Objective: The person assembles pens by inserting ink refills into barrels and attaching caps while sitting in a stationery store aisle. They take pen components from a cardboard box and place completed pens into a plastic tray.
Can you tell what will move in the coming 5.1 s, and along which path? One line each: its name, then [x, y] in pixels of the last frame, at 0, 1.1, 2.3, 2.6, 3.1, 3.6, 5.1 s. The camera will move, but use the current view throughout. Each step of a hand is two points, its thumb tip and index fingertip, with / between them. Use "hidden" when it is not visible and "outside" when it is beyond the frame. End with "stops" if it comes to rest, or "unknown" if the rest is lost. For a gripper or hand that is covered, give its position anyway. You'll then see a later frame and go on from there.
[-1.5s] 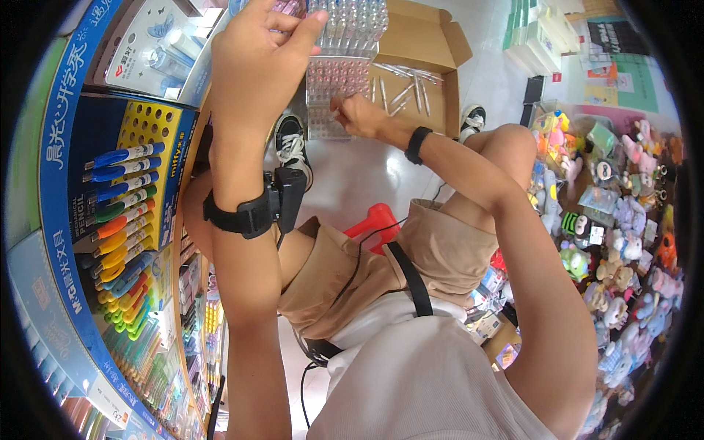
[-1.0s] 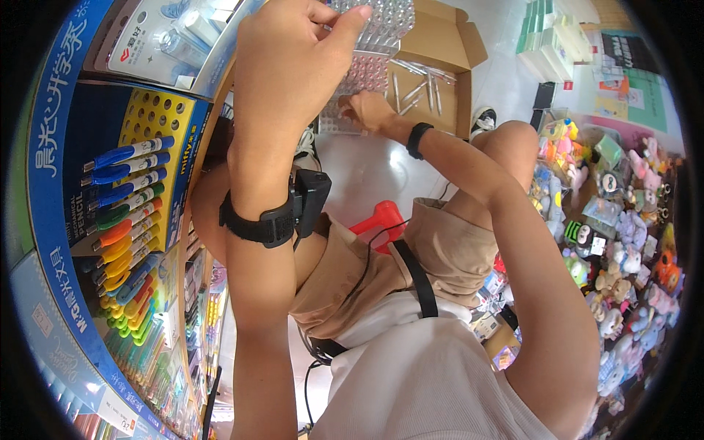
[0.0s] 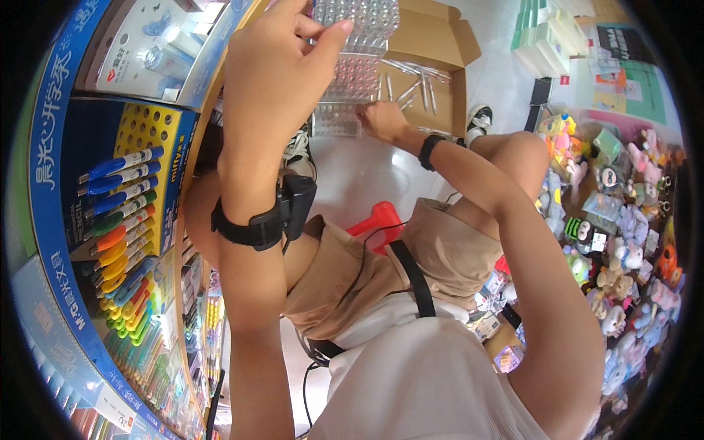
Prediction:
white and clear gel pen: [425, 93] [433, 83] [498, 163] [571, 166] [569, 115] [579, 160] [580, 176]
left hand: [347, 30]/outside [394, 105]/[397, 76] [427, 127]/[425, 106] [427, 118]/[422, 113] [401, 75]/[403, 73] [440, 135]/[436, 77] [444, 143]/[446, 77]
right hand: [364, 119]/[365, 117] [420, 108]/[423, 105] [448, 105]/[444, 79] [439, 103]/[434, 73] [464, 82]/[459, 70] [448, 92]/[436, 88] [448, 100]/[436, 100]

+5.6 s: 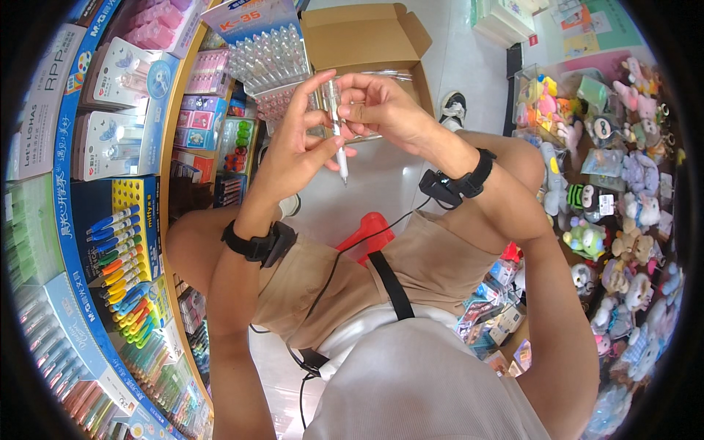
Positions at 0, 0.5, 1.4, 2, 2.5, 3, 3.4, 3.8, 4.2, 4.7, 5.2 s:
white and clear gel pen: [338, 130] [335, 130] [294, 122] hidden hidden hidden hidden hidden hidden hidden hidden
left hand: [346, 138]/[329, 76] [347, 135]/[328, 77] [224, 79]/[220, 58] [217, 79]/[205, 57] [211, 82]/[203, 63] [213, 83]/[205, 58] [220, 83]/[213, 59] [235, 89]/[229, 68] [253, 97]/[252, 71] [274, 113]/[282, 86] [298, 124]/[307, 109]
right hand: [340, 108]/[330, 97] [335, 105]/[326, 99] [293, 127]/[294, 121] [303, 146]/[300, 140] [302, 144]/[298, 136] [300, 142]/[298, 135] [302, 145]/[303, 138] [304, 146]/[298, 138] [393, 150]/[392, 146] [415, 131]/[414, 132] [407, 138]/[407, 133]

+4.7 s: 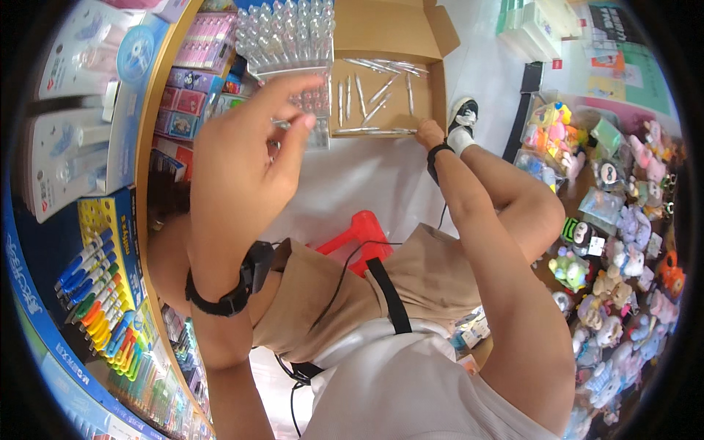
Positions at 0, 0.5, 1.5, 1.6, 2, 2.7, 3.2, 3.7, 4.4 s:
white and clear gel pen: [396, 130] [396, 130] [376, 127] [373, 116] [371, 101] [394, 119] [441, 268] [418, 190] [485, 226]
left hand: [299, 120]/[316, 84] [329, 140]/[340, 117] [346, 144]/[357, 119] [348, 145]/[360, 120] [325, 147]/[336, 121] [341, 151]/[350, 123] [360, 159]/[371, 135] [336, 124]/[338, 111] [408, 201]/[409, 194]
right hand: [419, 130]/[417, 129] [408, 134]/[409, 129] [391, 134]/[388, 126] [387, 132]/[381, 121] [369, 122]/[368, 112] [385, 94]/[384, 99] [386, 175]/[374, 165] [390, 159]/[368, 149] [394, 125]/[389, 123]

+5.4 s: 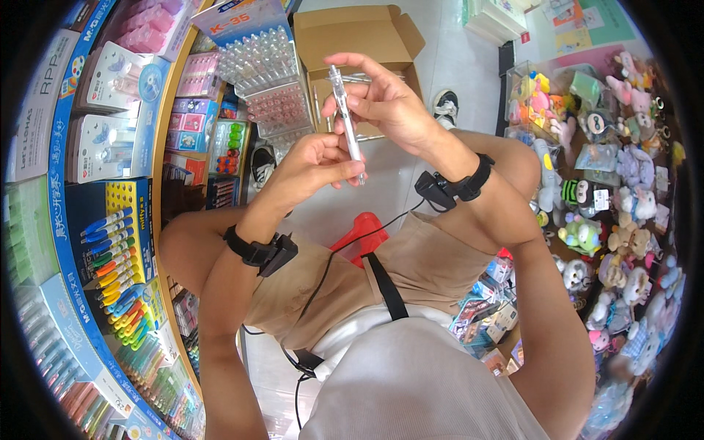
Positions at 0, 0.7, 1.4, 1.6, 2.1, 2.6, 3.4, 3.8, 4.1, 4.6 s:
white and clear gel pen: [348, 123] [351, 124] [364, 106] [357, 107] [307, 131] hidden hidden hidden hidden hidden
left hand: [361, 164]/[363, 162] [363, 158]/[363, 158] [363, 152]/[354, 153] [356, 172]/[338, 174] [379, 223]/[382, 218] [357, 232]/[360, 209] [367, 216]/[374, 210] [450, 310]/[469, 286] [440, 314]/[462, 284] [438, 231]/[435, 197]
right hand: [345, 99]/[327, 65] [351, 89]/[335, 65] [366, 74]/[356, 68] [360, 78]/[355, 72] [305, 133]/[308, 125] [288, 148]/[289, 140] [304, 152]/[303, 142] [391, 132]/[392, 126] [380, 120]/[382, 114] [367, 94]/[367, 84]

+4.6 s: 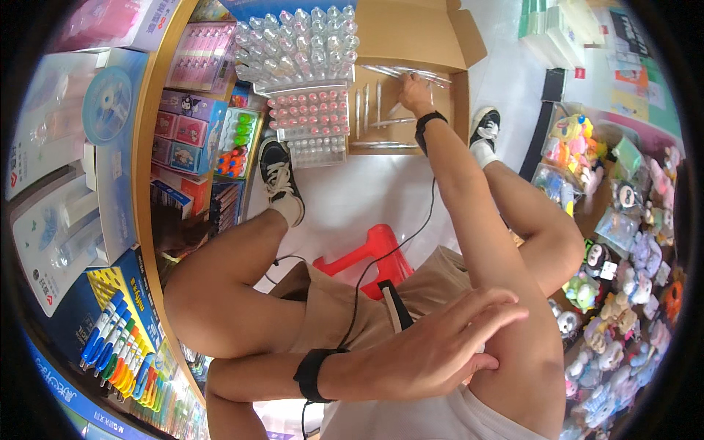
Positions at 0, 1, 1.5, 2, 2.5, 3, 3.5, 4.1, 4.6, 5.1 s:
white and clear gel pen: hidden [391, 122] [388, 126] [422, 93] [488, 134] [469, 217] [458, 230] [462, 229] [462, 227] [456, 215]
left hand: [500, 362]/[511, 338] [486, 407]/[501, 402] [476, 374]/[487, 358] outside [423, 287]/[432, 242] [447, 258]/[444, 242] [437, 274]/[434, 255] [450, 269]/[446, 248] [444, 265]/[457, 238] [434, 255]/[436, 233]
right hand: [402, 90]/[404, 77] [406, 116]/[409, 112] [401, 118]/[409, 113] [439, 97]/[444, 98] [533, 93]/[527, 88] [546, 170]/[537, 167] [536, 193]/[520, 230] [538, 182]/[515, 184] [528, 166]/[501, 200] [526, 173]/[506, 209]

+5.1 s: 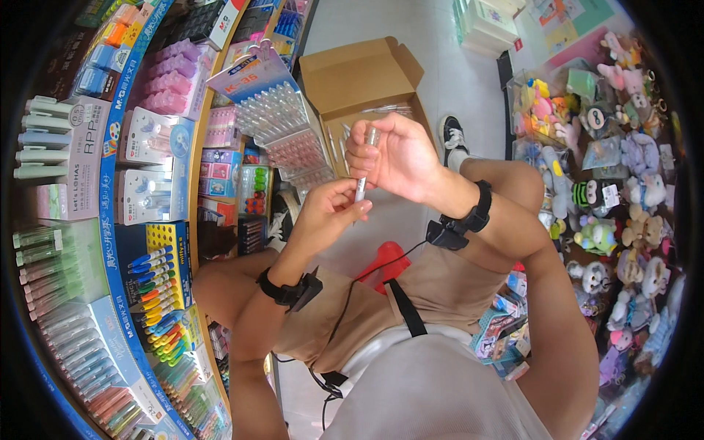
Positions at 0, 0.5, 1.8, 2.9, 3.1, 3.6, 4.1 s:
white and clear gel pen: [364, 167] [354, 166] [303, 184] hidden hidden hidden hidden
left hand: [369, 204]/[370, 192] [355, 193]/[362, 175] [248, 176]/[239, 147] [251, 183]/[242, 149] [256, 183]/[247, 149] [256, 194]/[252, 155] [273, 200]/[274, 165]
right hand: [376, 117]/[364, 138] [355, 123]/[345, 143] [309, 187]/[305, 183] [296, 197]/[300, 195] [301, 195]/[303, 192] [352, 165]/[351, 165] [360, 152]/[366, 149]

